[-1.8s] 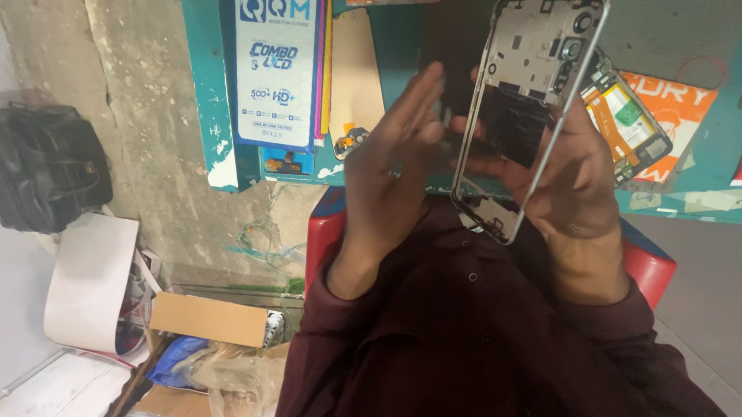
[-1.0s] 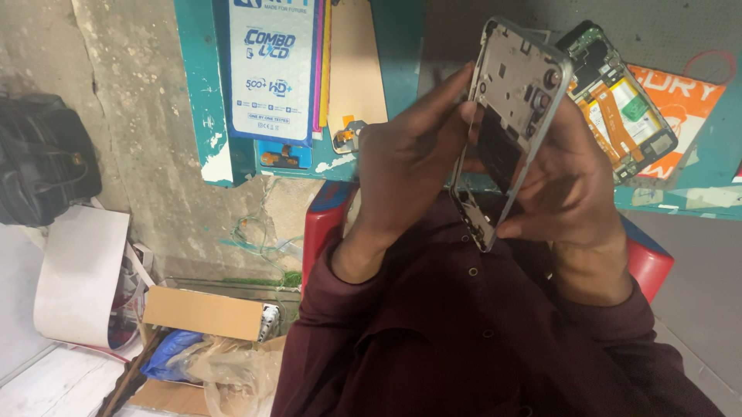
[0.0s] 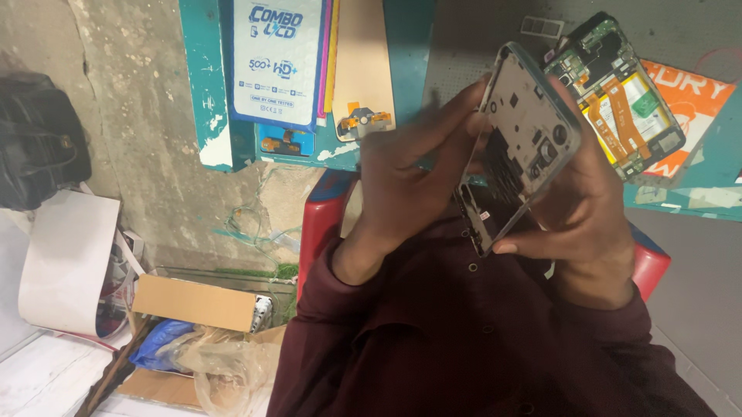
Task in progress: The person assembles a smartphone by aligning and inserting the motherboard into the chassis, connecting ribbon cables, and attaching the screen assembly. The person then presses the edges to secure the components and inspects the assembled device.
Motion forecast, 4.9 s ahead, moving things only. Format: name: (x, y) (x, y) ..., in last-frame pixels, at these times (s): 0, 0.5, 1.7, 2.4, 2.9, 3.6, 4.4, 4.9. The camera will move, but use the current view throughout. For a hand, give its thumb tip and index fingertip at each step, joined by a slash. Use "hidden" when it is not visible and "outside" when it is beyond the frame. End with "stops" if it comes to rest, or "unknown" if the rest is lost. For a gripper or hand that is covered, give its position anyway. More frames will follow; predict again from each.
silver phone midframe: (516, 141) (511, 154) (492, 184) (435, 145) (438, 124) (479, 134) (494, 126) (511, 126)
phone body with motherboard and battery: (617, 98) (617, 98) (617, 98) (617, 98) (579, 91) (611, 98) (581, 121) (593, 126)
small speaker module: (668, 141) (668, 141) (668, 141) (668, 141) hidden hidden (606, 189) (619, 200)
left hand: (472, 126)/(476, 87) (473, 141)/(476, 98) (415, 190)/(502, 94) (348, 149)/(446, 90) (372, 108)/(448, 70) (430, 101)/(498, 76) (446, 91)/(508, 96) (456, 79)/(532, 88)
right hand: (495, 254)/(550, 87) (485, 260)/(556, 99) (582, 249)/(482, 162) (581, 199)/(552, 149) (566, 166)/(657, 69) (595, 155)/(701, 79) (633, 146)/(637, 101) (665, 141)/(645, 117)

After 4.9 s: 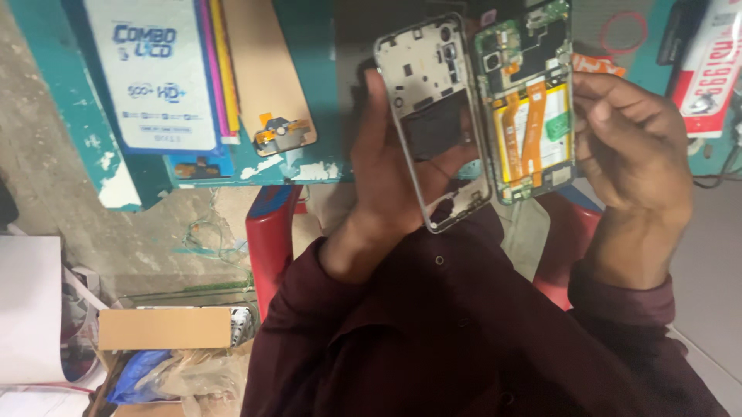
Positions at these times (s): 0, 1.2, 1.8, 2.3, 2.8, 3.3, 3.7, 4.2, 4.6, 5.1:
silver phone midframe: (432, 120) (439, 121) (447, 111) (451, 112) (454, 120) (449, 106) (396, 112) (318, 117) (321, 117) (338, 113)
phone body with motherboard and battery: (525, 102) (544, 106) (498, 94) (481, 97) (464, 100) (484, 89) (590, 81) (550, 73) (547, 72) (527, 44)
small speaker module: (560, 176) (568, 189) hidden hidden hidden hidden hidden (586, 132) (569, 128) hidden
left hand: (367, 78)/(445, 78) (376, 81)/(450, 71) (409, 81)/(458, 65) (420, 82)/(450, 49) (434, 87)/(444, 51) (414, 86)/(443, 58) (334, 91)/(403, 46) (224, 115)/(295, 37) (230, 114)/(304, 35) (245, 101)/(332, 26)
right hand: (595, 110)/(574, 86) (576, 130)/(589, 88) (519, 128)/(546, 85) (497, 133)/(530, 86) (476, 144)/(506, 96) (505, 131)/(535, 81) (605, 120)/(637, 71) (585, 81)/(594, 39) (581, 89)/(593, 53) (489, 100)/(485, 97)

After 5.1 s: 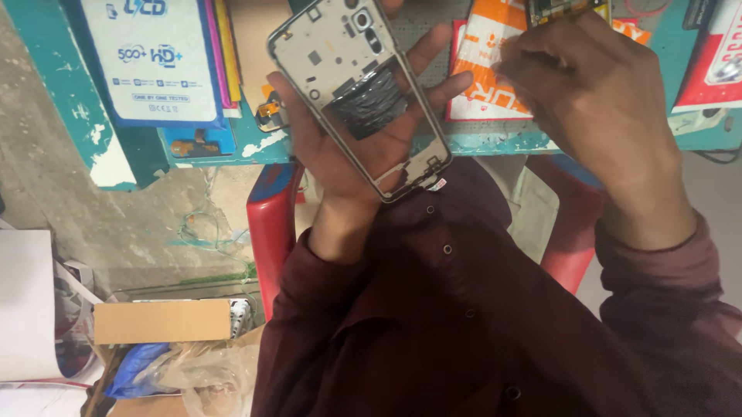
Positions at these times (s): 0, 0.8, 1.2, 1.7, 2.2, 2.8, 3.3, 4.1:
silver phone midframe: (359, 93) (441, 57) (456, 81) (468, 99) (477, 113) (485, 135) (480, 116) (479, 107)
phone body with motherboard and battery: (568, 14) (558, 2) stops
left hand: (264, 79)/outside (316, 103)/(399, 41) (309, 129)/outside (332, 130)/(475, 0) (343, 132)/(473, 13) (353, 138)/(480, 21) (366, 145)/(486, 27) (366, 149)/(487, 28)
right hand: (518, 78)/(514, 75) (423, 139)/(424, 132) (434, 166)/(432, 152) (452, 189)/(445, 176) (470, 195)/(464, 185) (464, 188)/(466, 163) (472, 177)/(480, 151) (461, 181)/(479, 169)

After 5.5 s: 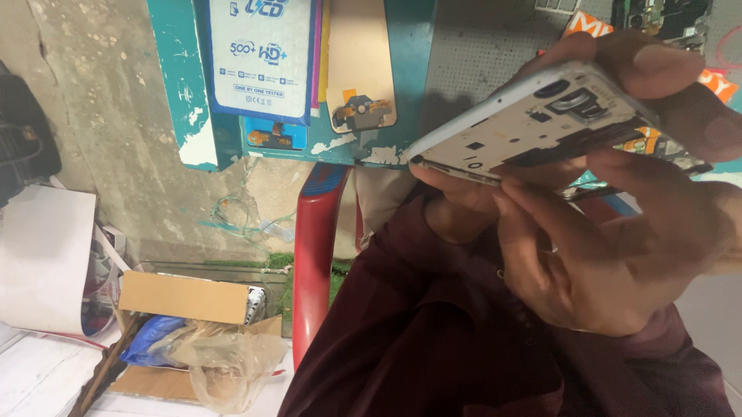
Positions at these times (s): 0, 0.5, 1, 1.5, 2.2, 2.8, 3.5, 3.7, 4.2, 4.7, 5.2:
silver phone midframe: (545, 130) (551, 125) (557, 121) (552, 121) (555, 120) (559, 117) (559, 112) (559, 109) (552, 98) (533, 91) (538, 99)
left hand: (437, 163)/(587, 53) (435, 168)/(590, 58) (419, 165)/(567, 53) (419, 177)/(574, 58) (427, 170)/(574, 59) (427, 155)/(595, 45) (420, 131)/(595, 27) (425, 127)/(598, 25) (413, 136)/(569, 29) (409, 66)/outside (423, 40)/outside
right hand: (515, 203)/(537, 187) (515, 190)/(529, 172) (523, 191)/(542, 173) (518, 201)/(537, 176) (517, 194)/(542, 177) (516, 193)/(531, 169) (513, 197)/(536, 172) (516, 194)/(529, 180) (512, 185)/(526, 166) (713, 206)/(727, 196) (701, 132)/(709, 107)

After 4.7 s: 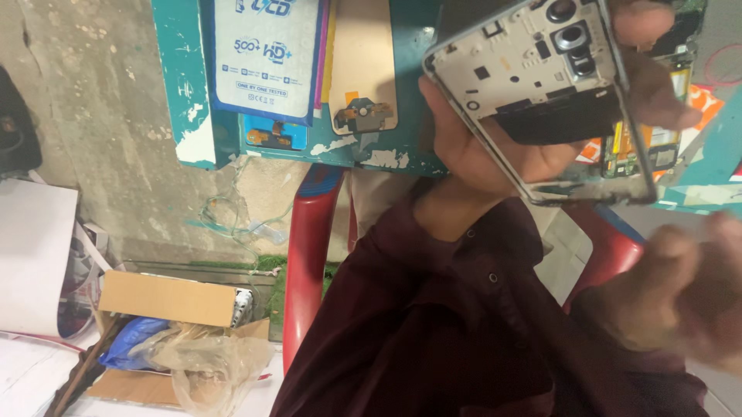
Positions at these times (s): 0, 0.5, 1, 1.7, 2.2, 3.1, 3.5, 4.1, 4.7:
silver phone midframe: (545, 102) (548, 109) (587, 56) (479, 67) (487, 81) (494, 78) (468, 100) (504, 83) (506, 80)
phone body with motherboard and battery: (655, 93) (655, 93) (655, 93) (628, 92) (641, 85) (677, 122) (511, 114) (582, 123) (550, 83)
left hand: (422, 73)/(582, 6) (435, 49)/(595, 7) (474, 15)/outside (399, 34)/outside (405, 39)/(491, 7) (416, 35)/(504, 11) (427, 52)/(519, 51) (434, 48)/(519, 44) (444, 54)/(522, 34)
right hand: (706, 216)/(717, 207) (695, 146)/(700, 123) (669, 133)/(729, 96) (610, 138)/(741, 82) (598, 128)/(700, 56) (669, 158)/outside (523, 143)/(581, 86) (602, 152)/(621, 78) (566, 117)/(596, 90)

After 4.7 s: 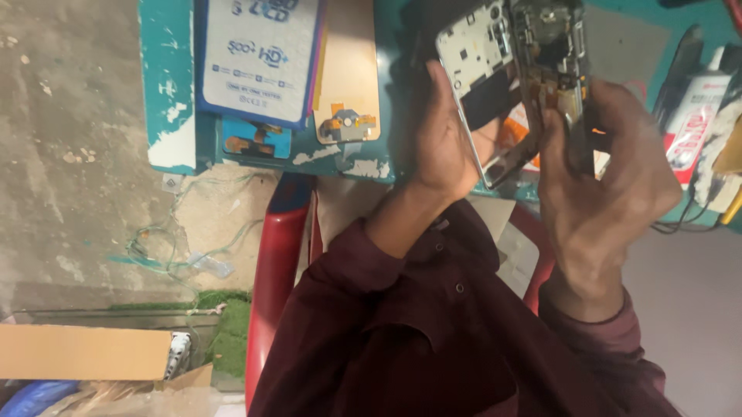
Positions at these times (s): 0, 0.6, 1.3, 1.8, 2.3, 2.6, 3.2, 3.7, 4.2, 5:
silver phone midframe: (487, 90) (483, 73) (482, 82) (471, 82) (450, 71) (461, 69) (459, 93) (441, 108) stops
phone body with motherboard and battery: (554, 81) (522, 75) (582, 79) (661, 89) (563, 106) (589, 102) (599, 96) stops
small speaker module: hidden hidden (525, 153) (510, 155) (494, 148) (505, 146) (512, 157) (621, 157) (588, 150) (599, 153)
left hand: (431, 66)/(500, 51) (437, 66)/(501, 28) (423, 58)/(486, 32) (404, 61)/(470, 25) (373, 61)/(429, 16) (383, 58)/(450, 13) (378, 73)/(439, 26) (368, 85)/(427, 42) (377, 81)/(439, 47) (376, 78)/(439, 49)
right hand: (558, 115)/(591, 87) (528, 111)/(542, 88) (584, 119)/(605, 93) (655, 105)/(696, 95) (575, 127)/(598, 98) (594, 128)/(635, 91) (516, 184)/(529, 170) (639, 158)/(648, 145) (611, 148)/(614, 144) (626, 162)/(629, 160)

